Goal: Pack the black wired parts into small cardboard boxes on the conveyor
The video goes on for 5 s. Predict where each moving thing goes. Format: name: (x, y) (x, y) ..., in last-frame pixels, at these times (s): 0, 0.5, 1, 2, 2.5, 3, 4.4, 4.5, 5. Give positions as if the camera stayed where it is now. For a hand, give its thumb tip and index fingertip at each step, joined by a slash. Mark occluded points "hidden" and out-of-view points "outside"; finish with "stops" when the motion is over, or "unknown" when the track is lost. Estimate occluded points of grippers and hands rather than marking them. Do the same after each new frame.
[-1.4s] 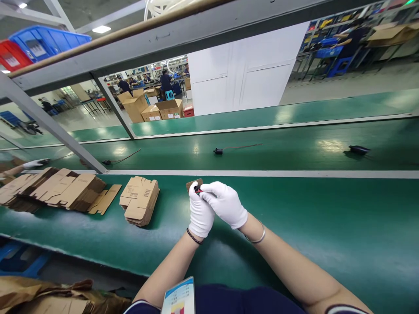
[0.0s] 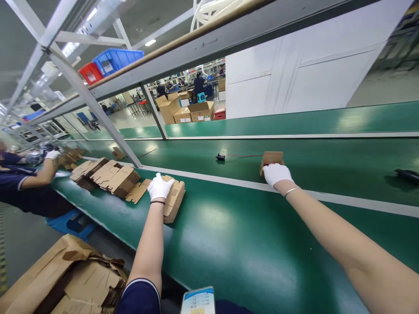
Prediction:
small cardboard box: (272, 161) (193, 155) stops
small cardboard box: (168, 188) (205, 198) (243, 216) (245, 209) (238, 192) hidden (237, 199) stops
small cardboard box: hidden (175, 213) (193, 217) stops
black wired part: (407, 175) (407, 175) (407, 175) (407, 175) (407, 175) (277, 162) (277, 206) (275, 204) (291, 224)
left hand: (173, 178)/(161, 176) (199, 180)/(189, 171) (230, 194)/(226, 195) (234, 195)/(241, 200) (234, 199)/(215, 180) unknown
right hand: (259, 167)/(261, 165) (213, 187)/(219, 170) (254, 185)/(241, 184) (254, 199)/(245, 199) (247, 191)/(232, 186) (260, 173)/(260, 177) (289, 220)/(281, 221) (294, 221)/(283, 221) (287, 207)/(287, 204)

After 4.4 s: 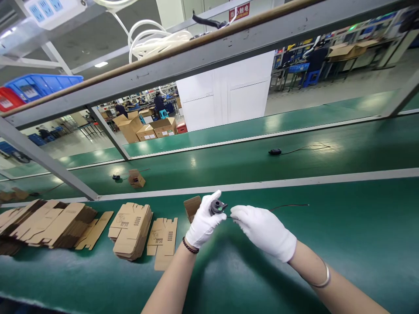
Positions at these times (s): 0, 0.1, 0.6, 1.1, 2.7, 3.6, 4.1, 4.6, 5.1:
small cardboard box: (192, 208) (192, 208) (192, 208) (192, 208) (190, 207) (182, 175) (154, 179) stops
small cardboard box: (162, 242) (162, 242) (162, 242) (162, 242) (162, 242) (159, 233) (181, 242) (201, 229) (203, 209)
black wired part: (217, 207) (215, 206) (223, 222) (198, 205) hidden (184, 177) (176, 176) (176, 176) hidden
left hand: (226, 213)/(220, 191) (221, 211)/(216, 189) (238, 236)/(232, 223) unknown
right hand: (238, 214)/(234, 217) (241, 213)/(235, 216) (229, 204)/(232, 201) (209, 196)/(212, 201) unknown

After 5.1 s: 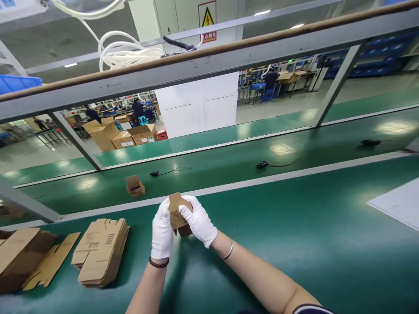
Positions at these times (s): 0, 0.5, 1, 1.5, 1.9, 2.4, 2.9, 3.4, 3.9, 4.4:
small cardboard box: (179, 214) (183, 218) (164, 209) (181, 202) (174, 219) (162, 218) stops
black wired part: (262, 165) (262, 165) (262, 165) (262, 165) (262, 165) (206, 176) (167, 213) (177, 232) (166, 235) (162, 220)
left hand: (168, 205)/(171, 201) (175, 210)/(184, 210) (170, 218)/(151, 205) (179, 218)/(161, 205) (178, 230)/(159, 209) (189, 227)/(180, 211) (175, 207)/(178, 199) (201, 228)/(192, 209) (178, 219)/(185, 215) (182, 218)/(170, 205)
right hand: (180, 206)/(180, 202) (191, 207)/(185, 210) (185, 199)/(176, 195) (180, 216)/(175, 212) (195, 186)/(193, 188) (209, 180)/(208, 176) (199, 220)/(193, 214) (193, 206)/(189, 206) (187, 224)/(185, 228) (176, 223)/(174, 218)

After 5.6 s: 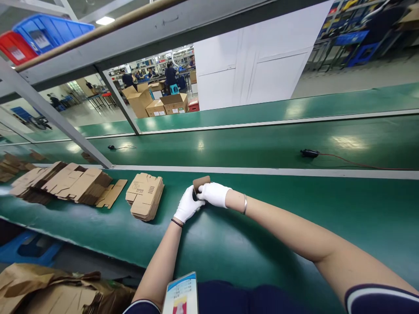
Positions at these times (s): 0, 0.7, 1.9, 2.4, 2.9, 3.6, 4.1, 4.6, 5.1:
small cardboard box: (200, 187) (220, 149) (102, 150) stops
small cardboard box: hidden (148, 188) (220, 205) (213, 187) (214, 193) (208, 179) (195, 176) stops
black wired part: (198, 193) hidden (198, 152) (198, 152) (198, 152) (198, 152) hidden hidden hidden
black wired part: (310, 154) (310, 154) (310, 154) (310, 154) (310, 154) (310, 154) (310, 154) (202, 155) (199, 180)
left hand: (204, 201)/(199, 186) (153, 171)/(138, 167) (199, 179)/(200, 184) (203, 178)/(206, 176) (201, 183)/(209, 187) (206, 193)/(192, 178) (197, 197)/(182, 179) (198, 178)/(201, 176) (208, 176)/(203, 173)
right hand: (204, 198)/(202, 197) (218, 158)/(217, 158) (225, 167)/(211, 170) (212, 177)/(211, 176) (217, 181)/(211, 184) (205, 187)/(201, 187) (207, 161)/(206, 161) (204, 152)/(203, 158) (223, 193)/(221, 194)

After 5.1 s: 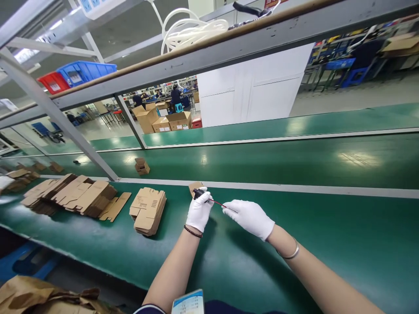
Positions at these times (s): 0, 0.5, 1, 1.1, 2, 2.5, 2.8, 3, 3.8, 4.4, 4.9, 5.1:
small cardboard box: (195, 188) (195, 188) (195, 188) (195, 188) (199, 190) (217, 204) (215, 201) (214, 196) (218, 197) (237, 165) (227, 165) (227, 165)
small cardboard box: hidden hidden hidden hidden hidden hidden hidden hidden hidden (149, 203) (231, 213) (236, 214)
black wired part: (200, 194) (219, 210) (195, 197) (203, 201) (226, 197) (216, 197) (214, 206) (211, 203) (218, 203) (222, 187) (227, 168) (227, 168)
left hand: (209, 191)/(205, 188) (228, 218)/(223, 199) (203, 193)/(201, 189) (209, 197)/(206, 190) (205, 194)/(197, 182) (216, 213)/(214, 204) (216, 212)/(211, 198) (215, 210)/(208, 195) (205, 203)/(196, 186) (148, 189)/(139, 187) (224, 201)/(223, 193) (231, 205)/(222, 197)
right hand: (225, 208)/(223, 209) (220, 196)/(219, 196) (213, 220)/(214, 221) (213, 212)/(214, 215) (227, 193)/(226, 193) (221, 195)/(218, 196) (219, 205)/(217, 205) (216, 204)/(214, 203) (224, 206)/(220, 203) (237, 175)/(235, 172) (223, 184)/(225, 171) (233, 181)/(224, 177)

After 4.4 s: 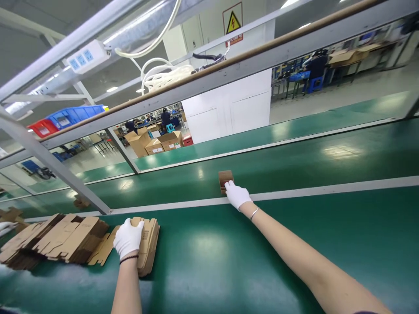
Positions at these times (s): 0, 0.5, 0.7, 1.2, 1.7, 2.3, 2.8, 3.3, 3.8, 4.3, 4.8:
small cardboard box: (226, 181) (213, 184) stops
small cardboard box: (143, 235) (226, 235) (231, 235) (216, 241) (211, 222) (216, 231) (217, 223) (199, 216) (212, 214) (216, 217) (212, 222)
black wired part: (213, 206) (213, 187) (213, 187) (213, 187) (213, 187) (213, 187) hidden hidden hidden hidden hidden
left hand: (141, 218)/(131, 218) (216, 222)/(215, 213) (223, 226)/(215, 217) (195, 215)/(196, 220) (198, 211)/(203, 206) (206, 220)/(211, 219) (216, 229)/(205, 210) (205, 220)/(179, 209) (215, 225)/(193, 200) (221, 228)/(196, 198) (193, 219)/(195, 200)
right hand: (229, 190)/(227, 187) (215, 203)/(215, 189) (223, 199)/(215, 195) (219, 202)/(210, 202) (210, 215)/(208, 208) (216, 218)/(209, 217) (227, 214)/(219, 208) (213, 209)/(199, 209) (213, 225)/(201, 220) (220, 226)/(203, 216) (210, 237)/(198, 225)

